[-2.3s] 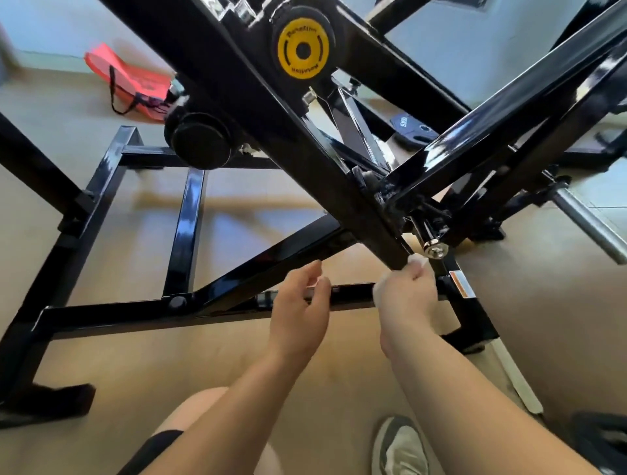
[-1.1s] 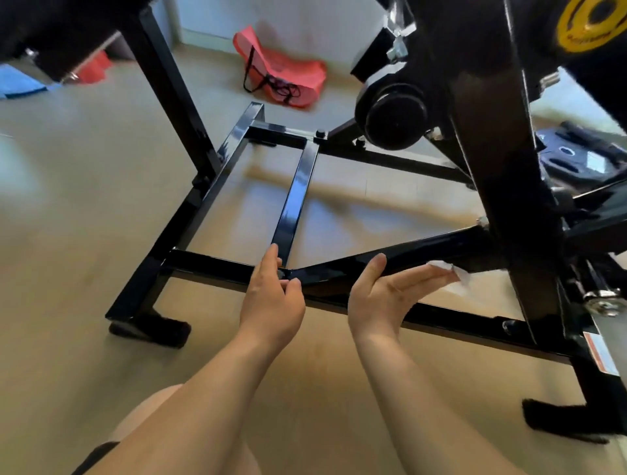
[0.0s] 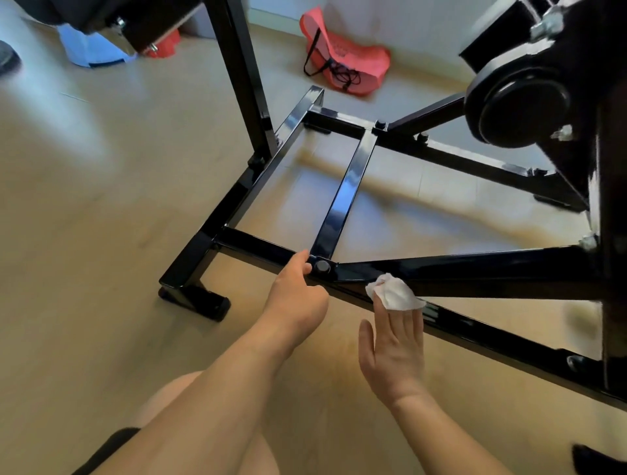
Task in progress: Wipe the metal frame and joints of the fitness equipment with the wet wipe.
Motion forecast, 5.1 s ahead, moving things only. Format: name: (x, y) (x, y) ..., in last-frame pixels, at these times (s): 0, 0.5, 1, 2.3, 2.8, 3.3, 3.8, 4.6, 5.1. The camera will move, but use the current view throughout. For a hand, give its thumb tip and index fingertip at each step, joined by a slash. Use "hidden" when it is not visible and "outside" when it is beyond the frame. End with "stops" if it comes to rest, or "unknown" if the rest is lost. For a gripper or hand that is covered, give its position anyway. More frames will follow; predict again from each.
white wet wipe: (394, 293) (387, 301) (337, 283) (327, 280) (375, 277) (336, 232) (272, 263) (204, 235) (248, 253)
left hand: (313, 291)/(306, 246) (337, 285)/(332, 251) (317, 295)/(314, 262) (315, 291)/(304, 270) (342, 297)/(330, 267) (283, 271)/(265, 245) (233, 271)/(211, 247) (211, 251)/(192, 251) (201, 238)/(196, 240)
right hand: (364, 321)/(376, 283) (380, 279)/(369, 275) (336, 275)/(351, 237) (326, 280)/(346, 274) (373, 283)/(390, 258) (332, 235)/(346, 250) (267, 267)/(286, 235) (204, 228)/(219, 202) (244, 250)/(266, 221)

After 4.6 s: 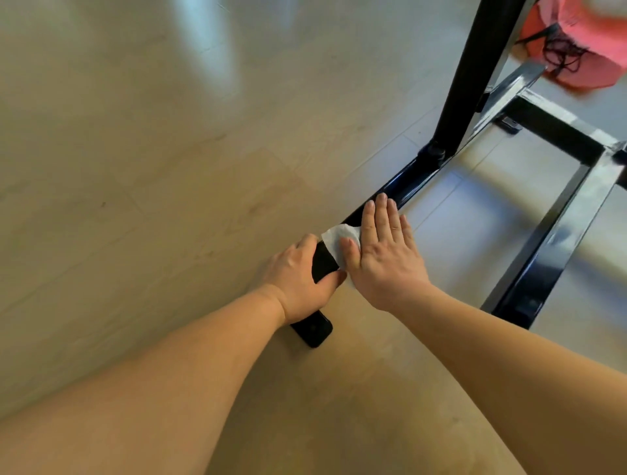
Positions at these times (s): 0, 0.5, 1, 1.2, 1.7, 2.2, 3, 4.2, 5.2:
white wet wipe: (340, 241) (390, 291) (343, 240) (382, 290) (354, 243) (424, 317) (401, 299) (415, 311) (271, 304)
left hand: (344, 270)/(318, 258) (338, 249)/(322, 239) (326, 242)/(324, 238) (325, 241)/(321, 231) (326, 230)/(318, 254) (327, 228)/(320, 251) (325, 228)/(320, 257) (327, 230)/(319, 257) (260, 270)/(270, 250)
right hand: (346, 234)/(372, 200) (391, 289)/(430, 253) (346, 237)/(376, 205) (384, 286)/(408, 243) (347, 243)/(388, 208) (418, 315)/(451, 291) (396, 308)/(435, 263) (401, 318)/(431, 302) (275, 299)/(277, 247)

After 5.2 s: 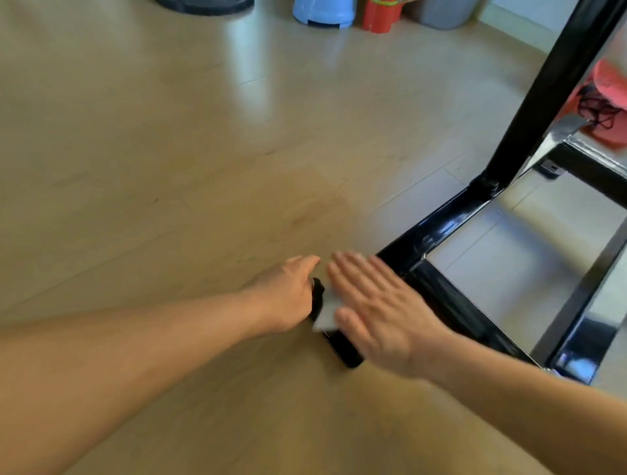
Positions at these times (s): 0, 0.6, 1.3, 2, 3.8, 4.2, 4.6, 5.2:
white wet wipe: (328, 311) (395, 240) (401, 250) (371, 242) (461, 205) (360, 262) (322, 312) (321, 319)
left hand: (311, 278)/(319, 261) (362, 242)/(359, 260) (364, 238)/(364, 236) (314, 268)/(312, 257) (348, 249)/(350, 233) (329, 261)/(333, 243) (303, 270)/(312, 258) (361, 267)/(365, 283)
right hand: (337, 306)/(335, 256) (395, 240)/(409, 205) (399, 255)/(409, 215) (376, 226)/(388, 250) (458, 205)/(490, 204) (356, 260)/(386, 232) (335, 300)/(337, 249) (379, 253)/(376, 221)

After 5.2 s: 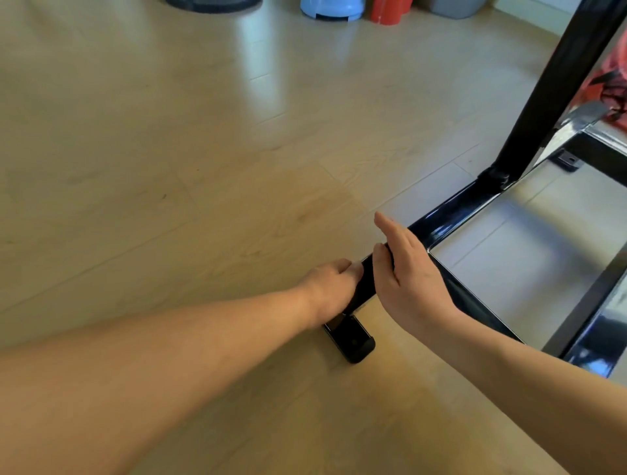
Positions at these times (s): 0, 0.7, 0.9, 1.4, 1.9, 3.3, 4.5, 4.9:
white wet wipe: (320, 311) (320, 318) (300, 269) (305, 296) (301, 295) (346, 333) (337, 362) (295, 344)
left hand: (362, 260)/(366, 277) (325, 273)/(334, 290) (293, 236)/(304, 253) (323, 323)/(335, 283) (293, 333)/(331, 289) (307, 315)/(317, 287) (313, 328)/(322, 326) (300, 314)/(305, 313)
right hand: (379, 245)/(377, 214) (348, 261)/(346, 247) (350, 262)/(345, 245) (351, 259)/(345, 246) (350, 259)/(344, 248) (330, 366)/(356, 315) (338, 401)/(328, 346) (344, 348)/(321, 318)

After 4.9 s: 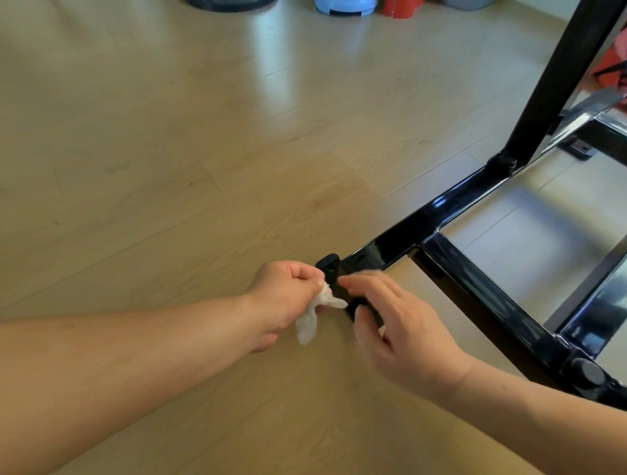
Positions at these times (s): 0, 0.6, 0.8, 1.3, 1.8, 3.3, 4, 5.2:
white wet wipe: (315, 309) (361, 279) (335, 264) (332, 293) (330, 277) outside hidden hidden
left hand: (319, 284)/(324, 282) (352, 262)/(351, 257) (356, 268)/(343, 261) (352, 278)/(341, 278) (339, 259)/(351, 266) outside unknown
right hand: (361, 307)/(340, 281) (373, 259)/(362, 239) (376, 261)/(363, 236) (377, 263)/(364, 238) (375, 254)/(363, 241) unknown

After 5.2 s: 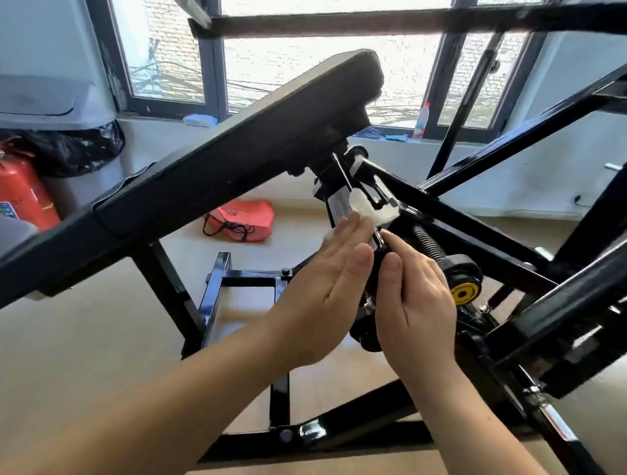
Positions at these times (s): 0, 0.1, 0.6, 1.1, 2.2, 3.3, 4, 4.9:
white wet wipe: (368, 209) (365, 195) (380, 223) (377, 214) (347, 190) (419, 305) (430, 316) (435, 376)
left hand: (364, 248)/(367, 216) (371, 207)/(370, 206) (374, 279)/(373, 228) (368, 243)/(367, 218) (312, 219)/(307, 200) (350, 321)/(349, 280) (346, 343)/(343, 308) (331, 381)/(335, 357)
right hand: (394, 258)/(387, 232) (397, 254)/(385, 230) (417, 250)/(384, 239) (414, 247)/(386, 236) (356, 197)/(337, 197) (408, 362)/(424, 309) (403, 368)/(419, 321) (423, 423)/(420, 373)

